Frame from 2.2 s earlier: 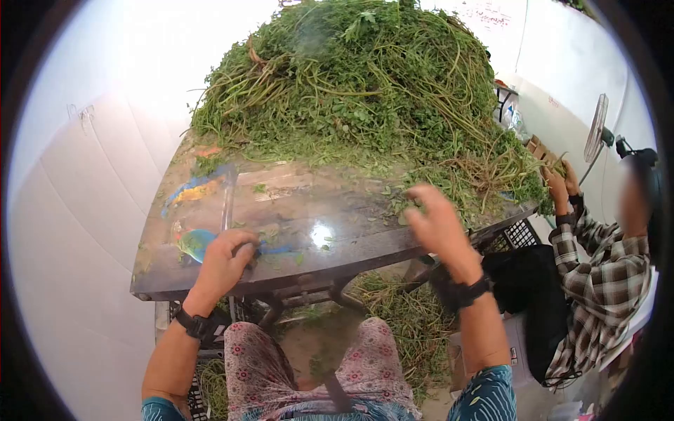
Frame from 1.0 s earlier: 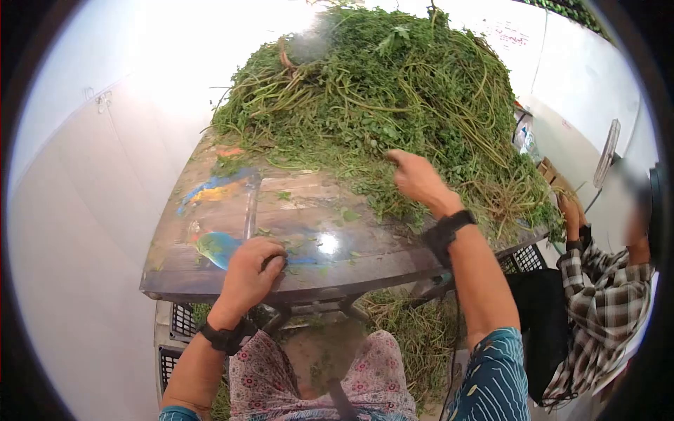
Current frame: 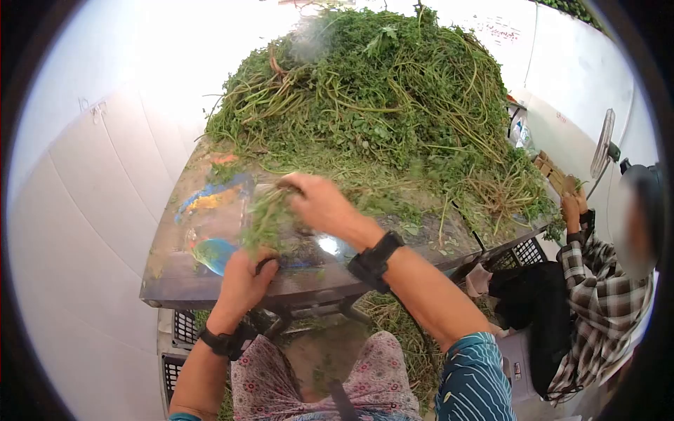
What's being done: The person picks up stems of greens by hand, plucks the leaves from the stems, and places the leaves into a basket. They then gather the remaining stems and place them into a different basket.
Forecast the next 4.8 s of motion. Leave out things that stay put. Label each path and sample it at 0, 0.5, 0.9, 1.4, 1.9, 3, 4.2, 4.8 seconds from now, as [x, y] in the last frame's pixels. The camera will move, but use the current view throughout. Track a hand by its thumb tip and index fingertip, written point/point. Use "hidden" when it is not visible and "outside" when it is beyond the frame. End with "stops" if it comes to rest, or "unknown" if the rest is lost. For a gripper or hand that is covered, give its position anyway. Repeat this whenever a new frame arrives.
leafy green sprig: [270, 208] [259, 220] [259, 220] [259, 220] [259, 220] [276, 197] [360, 160] [382, 156]
right hand: [294, 194]/[285, 181] [370, 195]/[369, 187] [323, 237]/[312, 220] [363, 249]/[359, 230] [423, 220]/[421, 206] [356, 190]/[357, 186] [407, 164]/[402, 159] [434, 169]/[426, 159]

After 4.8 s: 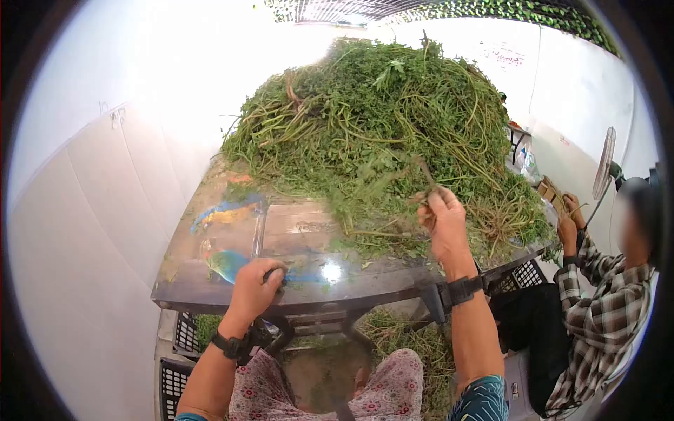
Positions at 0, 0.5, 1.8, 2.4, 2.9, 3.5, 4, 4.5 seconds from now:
leafy green sprig: [384, 184] [376, 187] [354, 243] [340, 243] [272, 338] [326, 350] [323, 358] [344, 357]
bare woody stem piece: hidden hidden hidden hidden [408, 263] [390, 330] [407, 351] hidden
left hand: [280, 272]/[281, 267] [280, 275]/[281, 271] [328, 237]/[343, 222] [327, 232]/[328, 228] [278, 273]/[285, 283] [333, 335]/[332, 335] [333, 330]/[338, 331] [341, 326]/[353, 329]
right hand: [430, 196]/[424, 187] [407, 215]/[405, 206] [376, 269]/[371, 262] [369, 270]/[365, 261] [414, 265]/[406, 255] [396, 330]/[390, 323] [414, 347]/[407, 341] [438, 348]/[435, 340]

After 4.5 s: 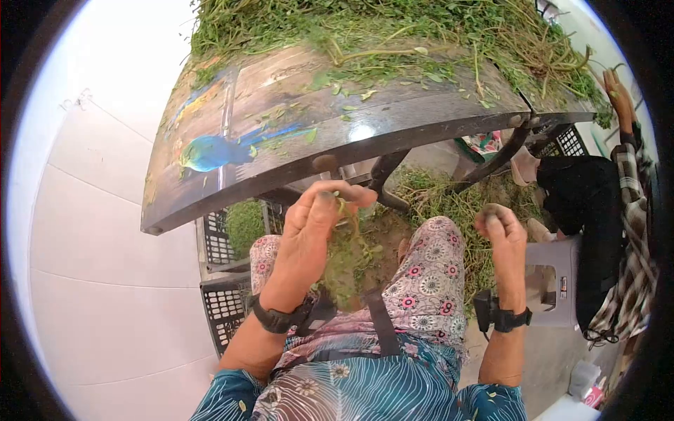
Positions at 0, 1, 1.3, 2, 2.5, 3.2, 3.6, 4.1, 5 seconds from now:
leafy green sprig: [348, 242] [352, 257] [360, 242] [372, 253] [364, 265] [371, 248] [363, 262] [361, 264] [330, 262]
left hand: [327, 190]/[354, 192] [335, 237]/[341, 227] [344, 259]/[352, 253] [359, 234]/[363, 223] [364, 247]/[371, 241] [370, 258]/[366, 239] [358, 238]/[359, 229] [355, 240]/[363, 227] [330, 219]/[329, 220]
right hand: [490, 220]/[485, 208] [371, 232]/[368, 224] [394, 210]/[392, 201] [396, 209]/[376, 208] [369, 221]/[352, 217] [376, 230]/[374, 222] [367, 238]/[362, 235] [367, 251]/[362, 243] [333, 279]/[332, 273]

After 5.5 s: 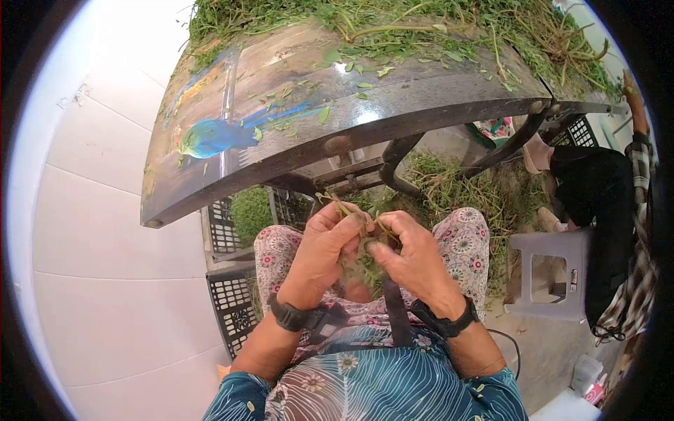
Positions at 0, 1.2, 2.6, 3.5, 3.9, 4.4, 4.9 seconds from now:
leafy green sprig: [366, 247] [399, 257] [409, 254] [390, 238] [429, 244] [410, 258] [424, 251]
short stripped green stems: hidden hidden hidden hidden [356, 211] [345, 218] [335, 225]
left hand: [357, 215]/[360, 216] [333, 197]/[353, 199] [381, 247]/[386, 240] [371, 247]/[370, 239] [353, 222]/[372, 219] [342, 219]/[355, 214] [331, 238]/[342, 230]
right hand: [374, 247]/[377, 225] [411, 220]/[408, 215] [417, 212]/[414, 209] [400, 239]/[398, 225] [425, 209]/[426, 201] [404, 222]/[400, 224] [434, 214]/[430, 222]

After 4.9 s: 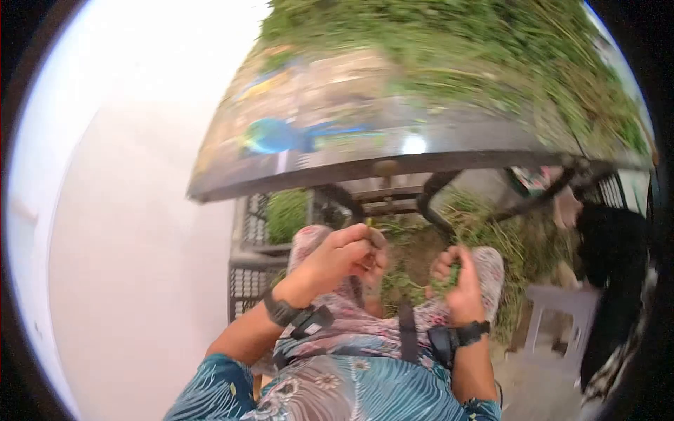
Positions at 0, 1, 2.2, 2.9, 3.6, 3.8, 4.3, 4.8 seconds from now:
leafy green sprig: [442, 279] [421, 276] [431, 269] [421, 269] [422, 268] [425, 270] [412, 274] [426, 276]
short stripped green stems: [371, 237] [247, 281] hidden hidden hidden hidden hidden hidden
left hand: [365, 247]/[376, 242] [242, 285]/[246, 276] [434, 269]/[434, 254] [414, 260]/[419, 256] [409, 254]/[409, 248] [419, 262]/[417, 257] [408, 258]/[412, 259] [398, 252]/[402, 249]
right hand: [458, 247]/[453, 254] [443, 243]/[436, 249] [441, 249]/[431, 244] [437, 249]/[425, 249] [440, 246]/[429, 244] [435, 249]/[424, 245] [423, 255]/[418, 250] [445, 248]/[440, 247]

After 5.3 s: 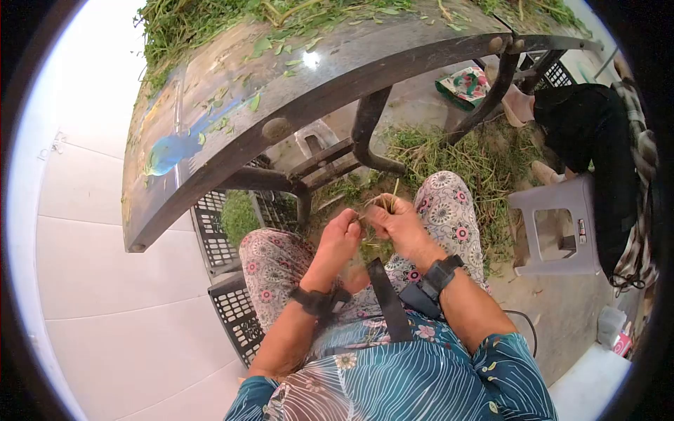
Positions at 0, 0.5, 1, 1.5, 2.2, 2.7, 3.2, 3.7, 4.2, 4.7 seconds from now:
leafy green sprig: [374, 232] [393, 215] [387, 212] [385, 225] [370, 236] [371, 232] [368, 231] [360, 220] [362, 239] [364, 238]
left hand: [356, 222]/[360, 222] [335, 220]/[340, 212] [387, 216]/[384, 207] [376, 214]/[381, 211] [358, 213]/[363, 214] [358, 215]/[363, 217] [359, 225]/[361, 224] [312, 211]/[314, 208] [347, 217]/[350, 216] [350, 217]/[354, 219]
right hand: [367, 209]/[369, 209] [404, 182]/[395, 182] [390, 191]/[378, 188] [394, 188]/[377, 191] [417, 188]/[405, 186] [378, 198]/[372, 194] [374, 195]/[373, 195] [384, 187]/[385, 189] [361, 215]/[360, 211] [366, 212]/[364, 213]

